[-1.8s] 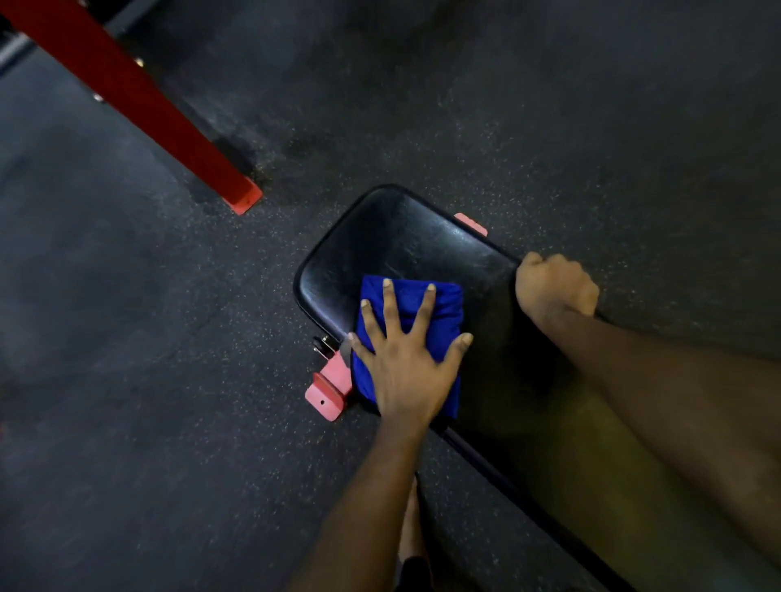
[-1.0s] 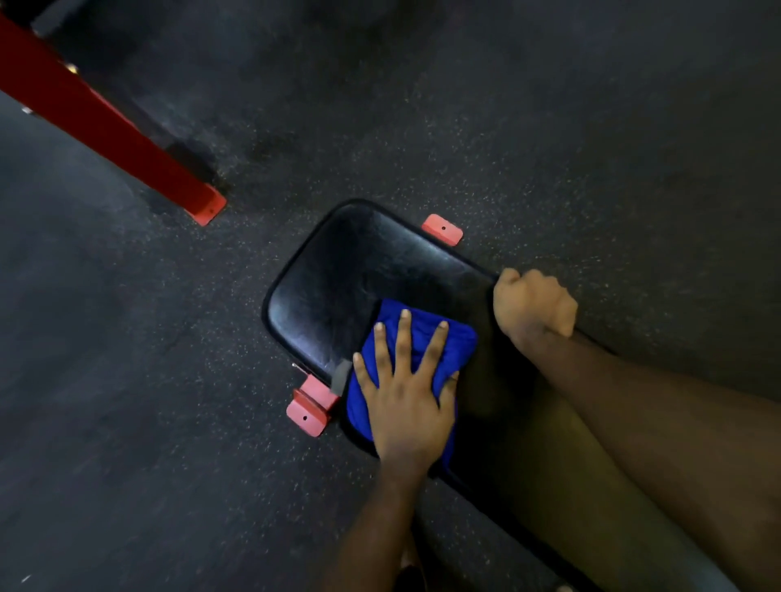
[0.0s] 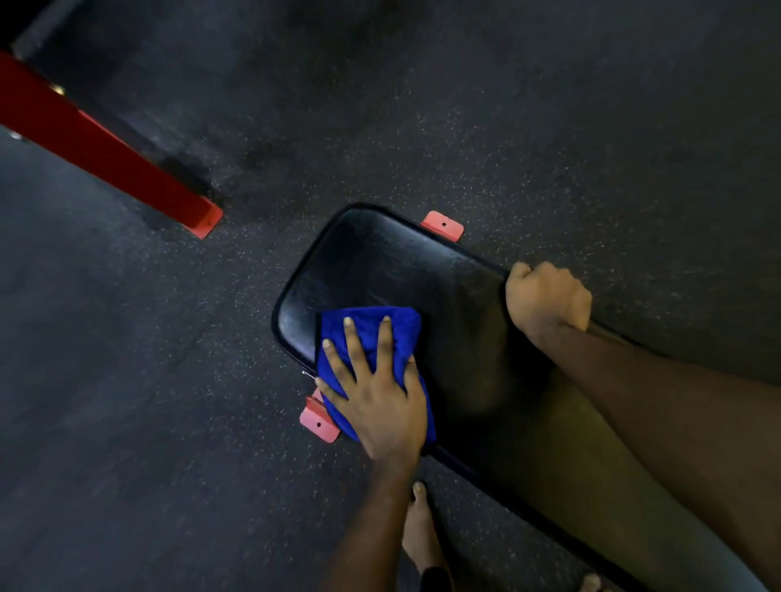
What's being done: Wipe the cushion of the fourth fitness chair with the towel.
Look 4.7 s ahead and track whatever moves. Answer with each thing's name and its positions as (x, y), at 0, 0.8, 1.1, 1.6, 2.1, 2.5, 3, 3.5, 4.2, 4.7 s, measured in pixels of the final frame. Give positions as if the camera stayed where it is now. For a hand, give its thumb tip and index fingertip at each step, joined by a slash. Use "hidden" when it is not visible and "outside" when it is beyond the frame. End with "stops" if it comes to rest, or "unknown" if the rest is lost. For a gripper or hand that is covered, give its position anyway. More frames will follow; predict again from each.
blue towel: (372, 363) (495, 346) (557, 361) (644, 403) (573, 335) (548, 311) (497, 284) (473, 268) (451, 261) (406, 239)
left hand: (408, 362)/(383, 325) (541, 359)/(547, 316) (619, 367)/(604, 322) (703, 433)/(697, 381) (646, 336)/(623, 317) (609, 305)/(575, 299) (546, 277)/(520, 269) (522, 257)/(499, 257) (509, 258)/(486, 259) (455, 231)/(439, 235)
right hand: (531, 261)/(535, 288) (666, 312)/(652, 320) (724, 373)/(715, 380) (736, 378)/(715, 377) (741, 376)/(714, 382) (739, 371)/(720, 395) (727, 367)/(719, 395) (640, 324)/(627, 336) (569, 286)/(569, 301) (542, 265)/(542, 299)

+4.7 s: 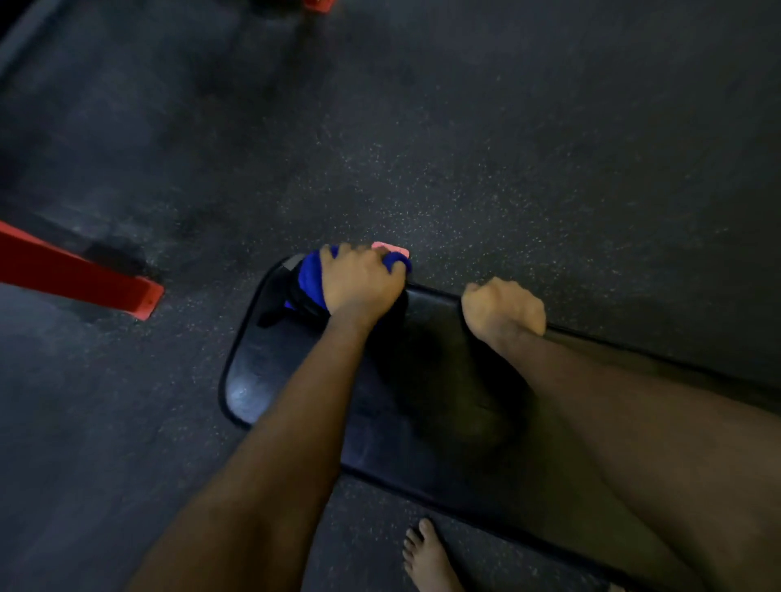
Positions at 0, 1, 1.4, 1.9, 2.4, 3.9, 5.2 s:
blue towel: (342, 283) (292, 274) (278, 265) (265, 281) (256, 302) (283, 438) (434, 496)
left hand: (388, 265)/(374, 271) (330, 260)/(313, 249) (266, 250)/(265, 258) (268, 256)/(272, 256) (259, 271)/(261, 268) (268, 433)/(243, 446) (428, 496)/(385, 512)
right hand: (477, 280)/(487, 311) (433, 256)/(442, 271) (370, 252)/(386, 274) (374, 252)/(394, 268) (373, 255)/(393, 276) (422, 278)/(448, 288) (512, 303)/(525, 307)

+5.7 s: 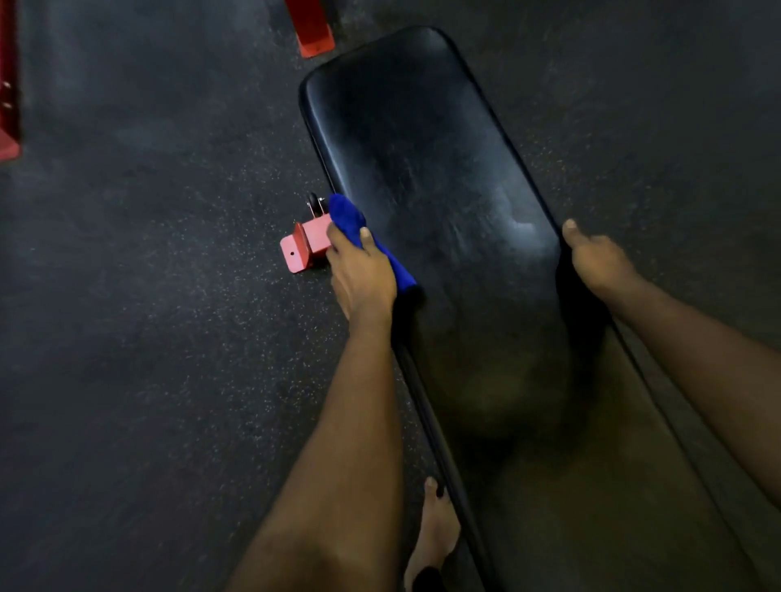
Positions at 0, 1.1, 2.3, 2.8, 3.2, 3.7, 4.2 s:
blue towel: (366, 244) (459, 465) (478, 516) outside outside outside outside
left hand: (365, 230)/(332, 222) (461, 443)/(410, 417) (481, 501)/(432, 482) outside outside outside outside
right hand: (567, 222)/(576, 249) (599, 272)/(599, 300) (675, 403)/(655, 406) (704, 466)/(681, 468) (765, 573)/(737, 559) outside outside

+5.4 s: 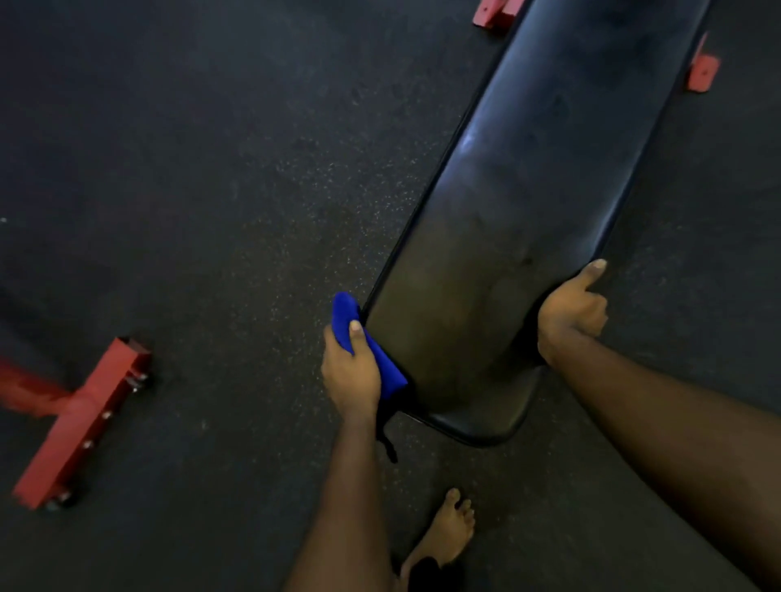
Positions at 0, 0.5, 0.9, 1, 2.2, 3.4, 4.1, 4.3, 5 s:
blue towel: (366, 352) (382, 387) (424, 406) (421, 404) (490, 434) (524, 379) (582, 280) (581, 280) (586, 266)
left hand: (351, 321)/(341, 320) (363, 368)/(338, 374) (417, 390)/(375, 412) (409, 389)/(371, 411) (460, 451)/(454, 458) (518, 383)/(530, 431) (573, 285)/(587, 334) (568, 293)/(582, 344) (574, 265)/(593, 320)

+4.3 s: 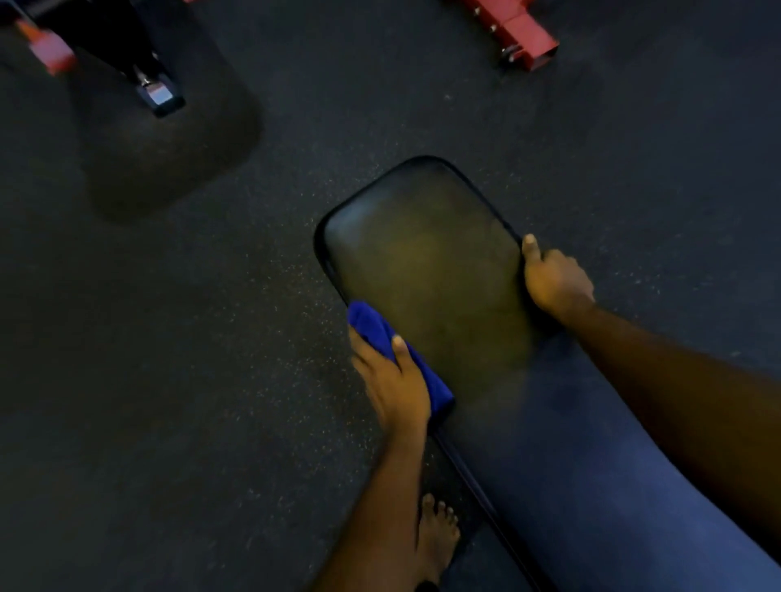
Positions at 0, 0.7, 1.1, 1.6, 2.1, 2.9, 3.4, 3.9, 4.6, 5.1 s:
blue towel: (399, 358) (409, 369) (502, 532) (541, 572) outside outside outside outside outside outside
left hand: (394, 335)/(348, 324) (415, 354)/(362, 343) (509, 507)/(444, 478) (560, 551)/(489, 518) (575, 578)/(505, 552) outside outside outside outside outside
right hand: (530, 235)/(539, 268) (602, 308)/(610, 330) (648, 363)/(645, 391) (647, 359)/(644, 375) (661, 370)/(639, 382) outside outside outside outside outside

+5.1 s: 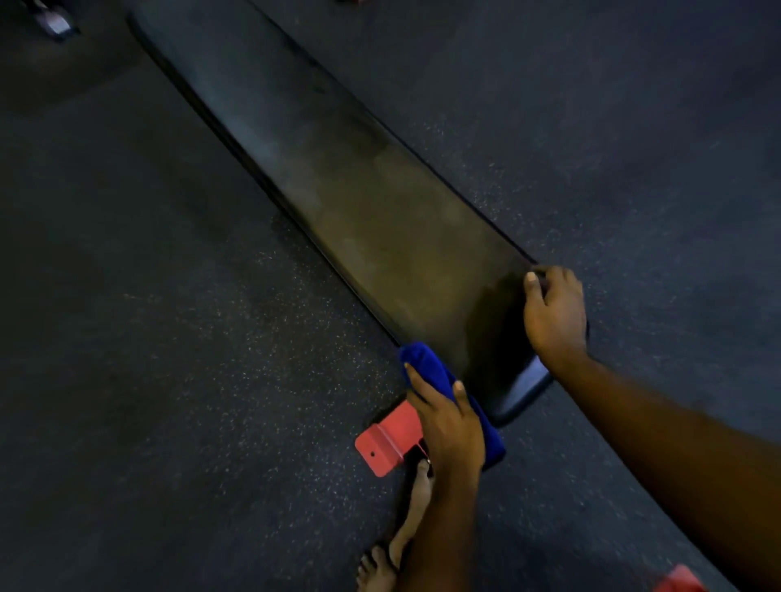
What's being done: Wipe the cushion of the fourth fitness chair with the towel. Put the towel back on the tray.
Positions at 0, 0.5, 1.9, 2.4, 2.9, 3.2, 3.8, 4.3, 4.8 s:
blue towel: (451, 400) (468, 401) hidden hidden hidden hidden hidden hidden hidden
left hand: (461, 372)/(410, 363) (472, 372)/(442, 295) unknown
right hand: (531, 276)/(531, 274) (538, 337)/(510, 267) unknown

